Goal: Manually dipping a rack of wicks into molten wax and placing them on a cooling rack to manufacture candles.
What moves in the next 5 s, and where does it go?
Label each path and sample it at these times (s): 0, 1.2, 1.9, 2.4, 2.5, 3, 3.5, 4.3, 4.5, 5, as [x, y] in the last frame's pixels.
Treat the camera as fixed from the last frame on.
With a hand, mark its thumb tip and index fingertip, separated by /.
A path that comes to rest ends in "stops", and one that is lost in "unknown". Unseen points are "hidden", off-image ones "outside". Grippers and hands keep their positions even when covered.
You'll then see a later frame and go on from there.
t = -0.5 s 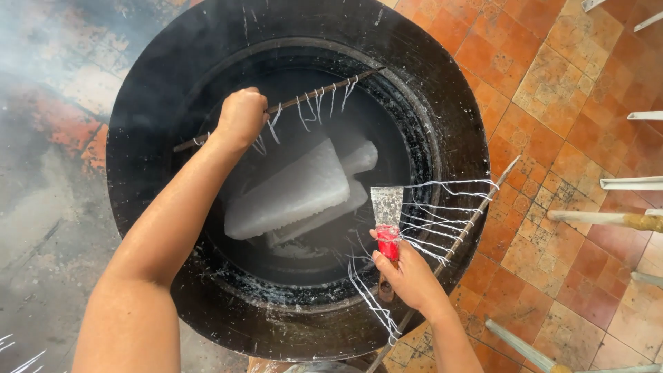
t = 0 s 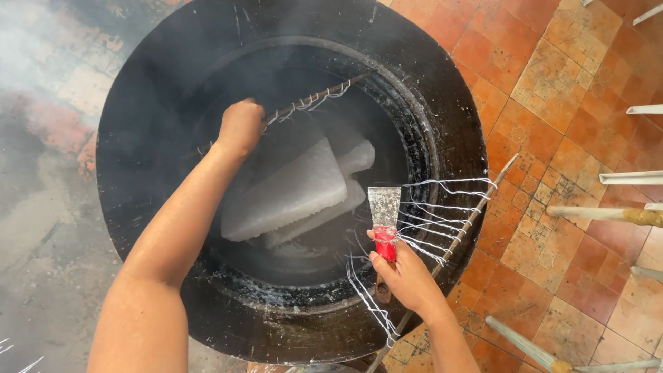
red-handled metal scraper: [384, 237] [403, 240] [400, 240] [393, 235] [392, 236] [392, 235] [390, 235] [382, 239] [381, 235] [379, 232]
right hand: [374, 252]/[367, 233] [392, 257]/[384, 236] [385, 256]/[376, 236] [378, 250]/[370, 231] [377, 250]/[370, 232] [375, 250]/[369, 230] [373, 251]/[366, 231] [367, 254]/[360, 234] [366, 250]/[359, 230] [365, 247]/[358, 228]

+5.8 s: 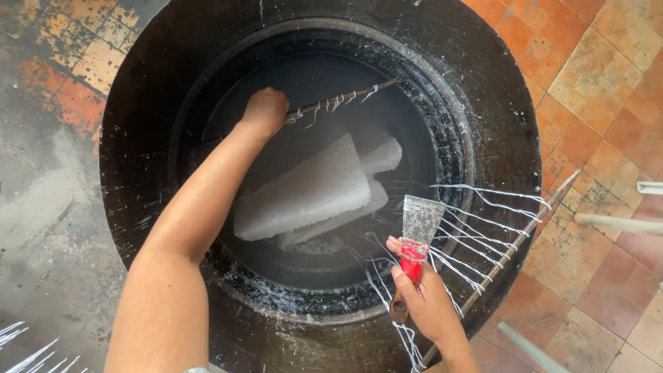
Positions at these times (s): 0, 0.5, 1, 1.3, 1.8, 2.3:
left hand: [279, 115]/[273, 119] [285, 115]/[275, 117] [283, 110]/[270, 109] [283, 121]/[274, 119] [293, 119]/[280, 116] [278, 121]/[274, 121]

